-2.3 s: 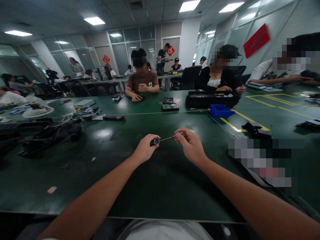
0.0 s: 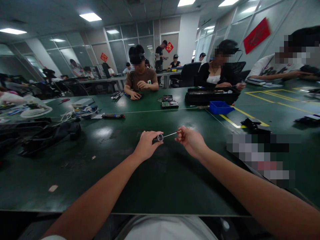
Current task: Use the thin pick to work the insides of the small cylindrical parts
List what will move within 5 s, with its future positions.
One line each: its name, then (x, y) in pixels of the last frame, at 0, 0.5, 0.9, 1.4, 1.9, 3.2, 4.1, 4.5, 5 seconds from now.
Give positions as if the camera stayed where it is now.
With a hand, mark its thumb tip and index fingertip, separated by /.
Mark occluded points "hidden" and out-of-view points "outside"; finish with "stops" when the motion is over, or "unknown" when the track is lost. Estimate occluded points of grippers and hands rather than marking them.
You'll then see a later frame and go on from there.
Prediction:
right hand: (181, 125)/(179, 130) (179, 126)/(177, 130) (175, 129)/(177, 135) (176, 131)/(173, 131) (179, 126)/(177, 129) (176, 129)/(174, 133) (178, 127)/(176, 130) stops

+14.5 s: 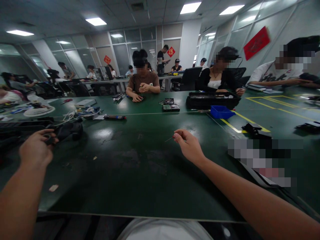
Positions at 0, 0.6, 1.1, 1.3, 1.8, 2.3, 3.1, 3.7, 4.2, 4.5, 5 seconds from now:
small black cylinder with silver rim: hidden (153, 133) (157, 140) (158, 140) (158, 140) (158, 141) (160, 142) stops
right hand: (175, 134)/(173, 133) (172, 136)/(172, 137) (178, 134)/(175, 131) (178, 134)/(175, 132) (175, 134)/(178, 139) (178, 134)/(175, 132) (181, 130)/(178, 133) (175, 133)/(180, 141) (178, 134)/(176, 134) (183, 127)/(181, 132) (181, 129)/(180, 132)

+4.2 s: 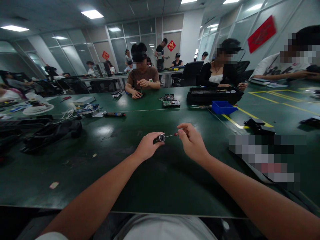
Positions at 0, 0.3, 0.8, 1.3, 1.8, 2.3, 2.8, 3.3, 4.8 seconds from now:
right hand: (179, 130)/(176, 130) (183, 123)/(181, 128) (182, 125)/(180, 129) (178, 127)/(179, 134) (180, 128)/(177, 129) (184, 122)/(182, 128) (180, 126)/(177, 129) (179, 126)/(177, 130) (185, 124)/(182, 128)

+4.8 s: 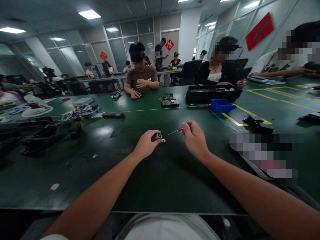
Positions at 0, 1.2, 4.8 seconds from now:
small black cylinder with silver rim: (157, 136) (149, 132) hidden
left hand: (161, 140)/(161, 133) (154, 132)/(155, 131) (52, 147)/(49, 142)
right hand: (184, 124)/(182, 127) (181, 126)/(179, 126) (176, 128)/(174, 131)

